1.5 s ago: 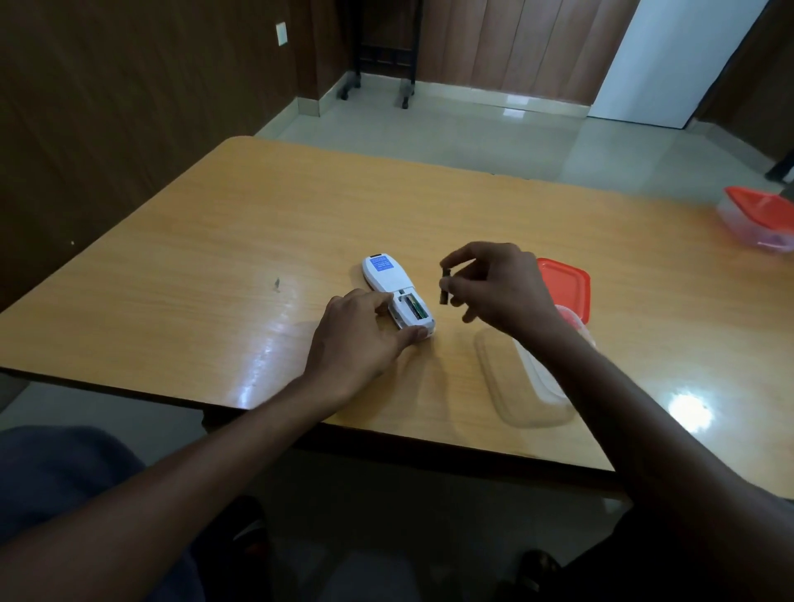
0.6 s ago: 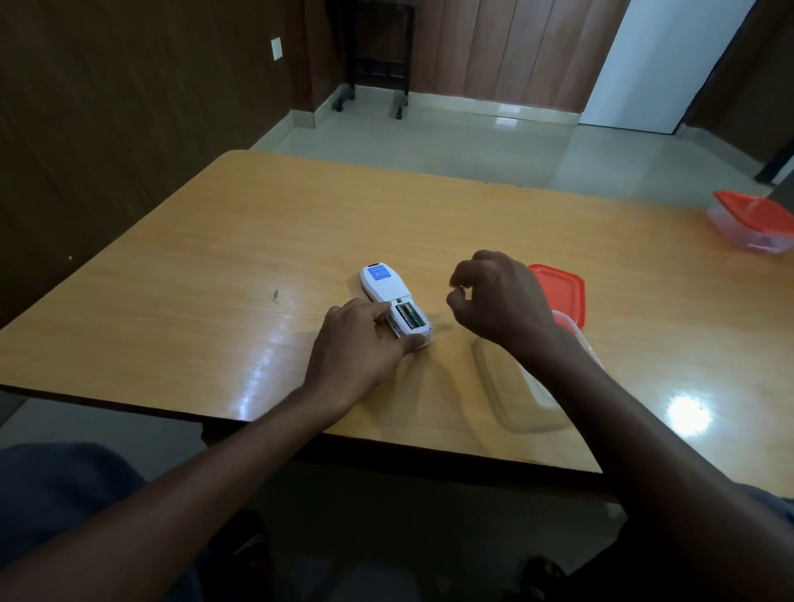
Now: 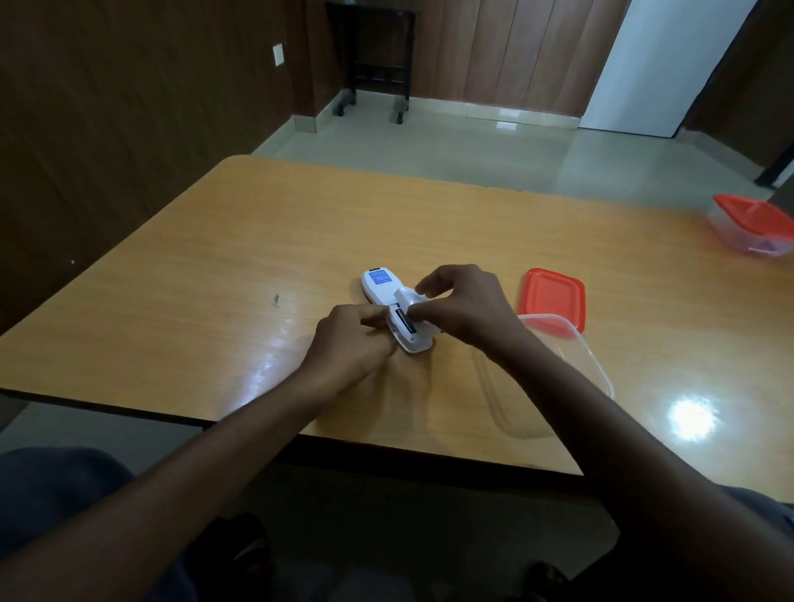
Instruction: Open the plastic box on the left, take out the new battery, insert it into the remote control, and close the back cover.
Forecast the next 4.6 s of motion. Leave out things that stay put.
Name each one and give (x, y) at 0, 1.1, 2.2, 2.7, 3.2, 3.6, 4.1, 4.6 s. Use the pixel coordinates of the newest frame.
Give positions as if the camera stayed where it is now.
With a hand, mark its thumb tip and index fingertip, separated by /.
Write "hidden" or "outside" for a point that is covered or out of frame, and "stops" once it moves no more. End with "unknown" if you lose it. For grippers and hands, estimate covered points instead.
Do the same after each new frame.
white remote control: (396, 308) (427, 283) (505, 287) (508, 297) (505, 290) (456, 276) (398, 292) (333, 231)
white remote back cover: (416, 307) (433, 315) (493, 322) (495, 332) (489, 326) hidden hidden hidden
left hand: (395, 335)/(392, 306) (417, 299)/(421, 265) (480, 294)/(491, 260) (500, 314)/(512, 288) (496, 299)/(507, 276) (445, 277)/(450, 266) (373, 292)/(386, 285) (286, 251)/(286, 241)
right hand: (411, 308)/(418, 291) (415, 365)/(443, 251) (467, 375)/(518, 213) (464, 381)/(516, 218) (459, 359)/(493, 227) (451, 336)/(443, 263) (407, 322)/(413, 292) (337, 243)/(342, 240)

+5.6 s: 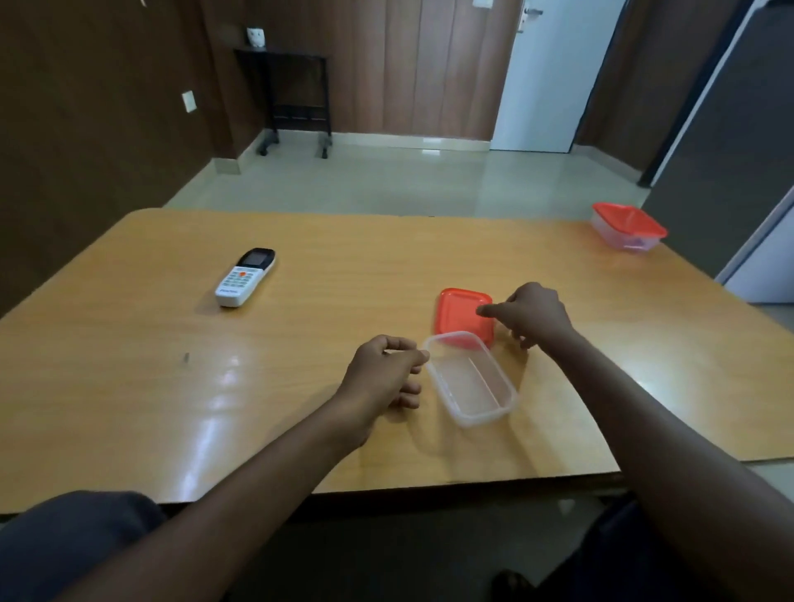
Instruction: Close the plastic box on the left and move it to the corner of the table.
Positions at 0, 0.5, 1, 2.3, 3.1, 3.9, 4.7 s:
clear plastic box: (469, 377) (465, 382) (433, 366) (426, 359) (402, 325) (410, 316) hidden
red plastic lid: (464, 317) (468, 324) (440, 319) (424, 349) (400, 317) (408, 322) (427, 337)
left hand: (425, 354)/(416, 351) (437, 376)/(419, 349) (405, 356)/(396, 339) (398, 348)/(382, 324) (373, 320)/(362, 294) (384, 325)/(382, 293) (404, 323)/(393, 301)
right hand: (478, 309)/(508, 327) (482, 322)/(499, 320) (470, 330)/(466, 312) (455, 360)/(439, 308) (431, 300)/(433, 283) (422, 302)/(424, 286) (425, 283)/(449, 297)

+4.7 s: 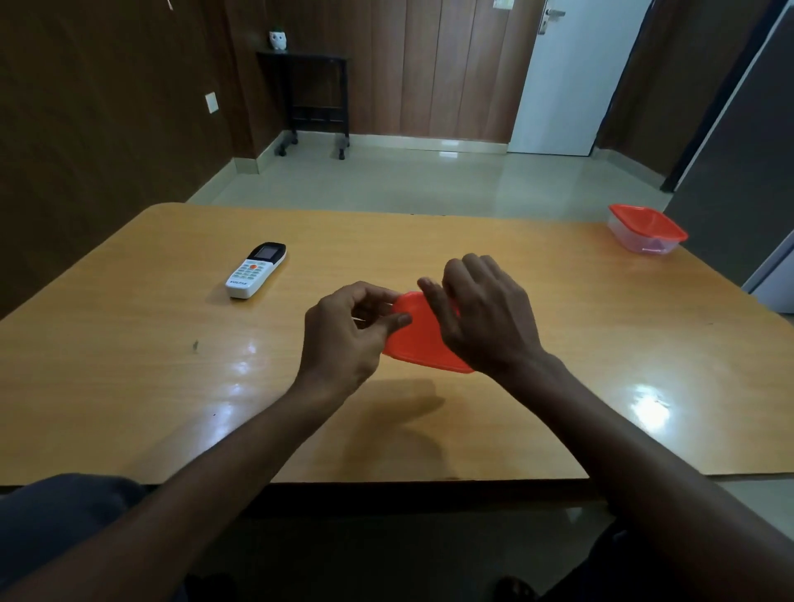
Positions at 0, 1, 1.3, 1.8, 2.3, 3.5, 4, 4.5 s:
white remote control: (257, 269) (257, 269) (257, 269) (257, 269) (257, 269) (257, 269) (257, 264) (271, 254)
red plastic lid: (431, 331) (428, 340) (385, 303) (327, 321) (135, 366) outside stops
left hand: (407, 317)/(397, 294) (411, 336)/(386, 321) (363, 301)/(345, 298) (326, 322)/(305, 314) (89, 352)/(90, 348) (34, 302)/(41, 309) (236, 288)/(237, 276) (248, 274)/(251, 261)
right hand: (429, 276)/(454, 292) (457, 241)/(453, 295) (404, 286)/(420, 304) (339, 303)/(345, 320) (156, 367)/(162, 374) (125, 334)/(144, 336) (232, 288)/(254, 272) (259, 277)/(267, 267)

